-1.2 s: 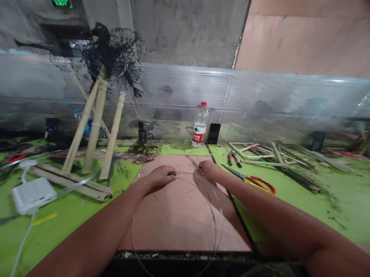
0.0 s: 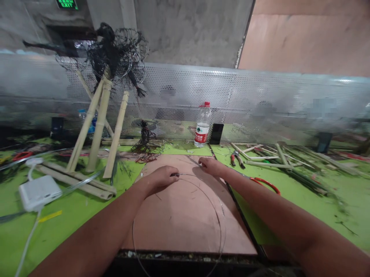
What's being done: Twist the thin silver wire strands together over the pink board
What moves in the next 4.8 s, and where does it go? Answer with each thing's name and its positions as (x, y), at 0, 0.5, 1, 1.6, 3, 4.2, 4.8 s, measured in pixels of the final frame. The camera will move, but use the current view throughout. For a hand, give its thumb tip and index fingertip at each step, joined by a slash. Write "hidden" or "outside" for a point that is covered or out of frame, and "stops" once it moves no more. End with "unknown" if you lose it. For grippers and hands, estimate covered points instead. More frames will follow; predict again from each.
large silver wire hoop: (179, 226) (179, 227) (179, 228) (177, 228) (187, 216) (191, 214) (198, 215)
short thin silver wire strand: hidden hidden hidden (204, 164) (197, 165) (188, 163) (189, 162)
left hand: (178, 180)/(177, 180) (178, 180)/(178, 179) (178, 180)/(177, 180) (177, 180)/(177, 180) (178, 166)/(179, 168) (180, 162)/(182, 160) (185, 162)/(185, 164)
right hand: (204, 168)/(200, 165) (204, 166)/(204, 167) (204, 165)/(203, 166) (210, 166)/(209, 168) (202, 172)/(201, 173) (196, 169)/(192, 169) (194, 172)/(193, 172)

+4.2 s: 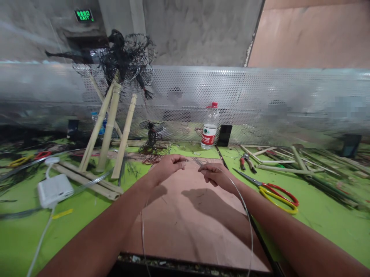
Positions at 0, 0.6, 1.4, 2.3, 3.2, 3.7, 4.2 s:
large silver wire hoop: (197, 220) (205, 222) (179, 236) hidden (182, 232) (193, 232) (186, 233)
short thin silver wire strand: (195, 165) (196, 164) (198, 180) (190, 173) (192, 174) (195, 176) (195, 177)
left hand: (186, 164)/(188, 163) (191, 165)/(192, 166) (194, 186)/(188, 189) unknown
right hand: (203, 172)/(199, 173) (201, 176)/(200, 176) (204, 176)/(203, 178) (195, 179)/(192, 173) (194, 176)/(192, 184) (195, 178)/(194, 181) (200, 178)/(198, 180)

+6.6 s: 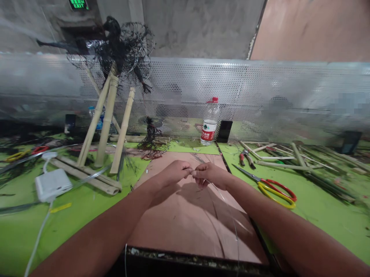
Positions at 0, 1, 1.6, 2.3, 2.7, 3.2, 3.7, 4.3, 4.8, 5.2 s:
short thin silver wire strand: (195, 175) (208, 194) (195, 172) (195, 177) (191, 175) (200, 165) (204, 157) (196, 173) (194, 175) (195, 172)
left hand: (192, 173)/(189, 177) (194, 170)/(191, 176) (195, 171)/(190, 176) (193, 180)/(188, 184) (192, 181)/(188, 183) (187, 173)/(184, 177) (185, 162)/(181, 167) (193, 172)/(191, 178) (192, 176)/(189, 179) (194, 173)/(189, 177)
right hand: (193, 173)/(195, 178) (199, 163)/(194, 177) (197, 169)/(199, 177) (195, 178)/(200, 182) (197, 183)/(196, 184) (212, 156)/(207, 164) (220, 155)/(218, 157) (197, 172)/(197, 179) (193, 178)/(200, 182) (194, 173)/(200, 179)

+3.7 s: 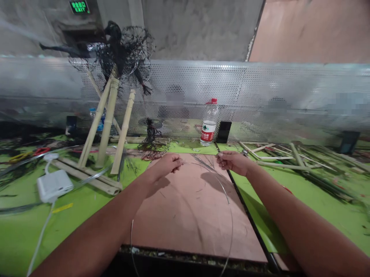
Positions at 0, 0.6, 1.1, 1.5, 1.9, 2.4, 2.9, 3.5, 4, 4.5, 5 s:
large silver wire hoop: (182, 222) (185, 227) (182, 228) (183, 228) (186, 227) (180, 229) (177, 231) (176, 229) (194, 217) (200, 218) (202, 226)
short thin silver wire strand: (203, 158) (195, 173) (193, 175) (195, 172) (196, 174) (195, 176) (195, 180) (193, 174) (202, 156) (198, 159) (197, 171)
left hand: (185, 162)/(181, 167) (193, 172)/(190, 178) (192, 176)/(189, 179) (193, 173)/(188, 177) (195, 169)/(190, 175) (193, 177)/(187, 181) (190, 184)/(191, 187) (189, 177)/(187, 181) (184, 159)/(183, 163) (188, 161)/(185, 167) (196, 173)/(194, 177)
right hand: (219, 156)/(217, 157) (197, 172)/(197, 178) (193, 178)/(200, 182) (194, 173)/(200, 179) (198, 169)/(195, 180) (196, 176)/(200, 180) (199, 180)/(199, 183) (195, 174)/(198, 179) (218, 150)/(215, 153) (208, 160)/(204, 163) (200, 169)/(198, 176)

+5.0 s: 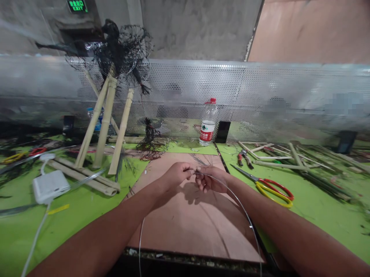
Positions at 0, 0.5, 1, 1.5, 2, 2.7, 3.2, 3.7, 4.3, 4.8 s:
large silver wire hoop: (200, 227) (193, 230) stops
short thin silver wire strand: (195, 172) (196, 175) (195, 179) (195, 176) (195, 171) (191, 166) (194, 170) (193, 169) (193, 170) (196, 172)
right hand: (198, 170)/(196, 176) (196, 175)/(200, 179) (198, 183)/(202, 183) (200, 179)/(199, 179) (198, 168)/(195, 173) (197, 166)/(191, 165) (198, 171)/(194, 173) (197, 174)/(194, 169) (196, 175)/(193, 172) (197, 170)/(197, 177)

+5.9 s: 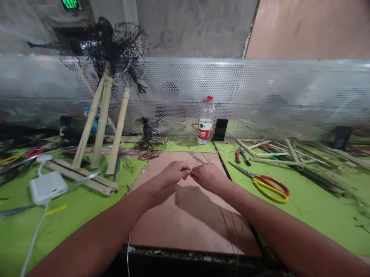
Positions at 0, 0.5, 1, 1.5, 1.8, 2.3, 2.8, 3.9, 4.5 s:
large silver wire hoop: (183, 227) (186, 225) (187, 225) (181, 228) (182, 227) (183, 225) (185, 227) (183, 228) (190, 223)
left hand: (190, 173)/(186, 178) (188, 169)/(185, 175) (189, 171)/(185, 175) (188, 175)/(185, 178) (187, 174)/(184, 177) (188, 172)/(185, 176) (190, 172)/(187, 176) (191, 174)/(185, 179) (188, 168)/(182, 171)
right hand: (192, 175)/(196, 179) (195, 173)/(192, 178) (195, 175)/(193, 178) (198, 171)/(200, 174) (193, 175)/(195, 177) (195, 180)/(201, 186) (191, 174)/(196, 178) (194, 175)/(196, 177) (198, 171)/(193, 172)

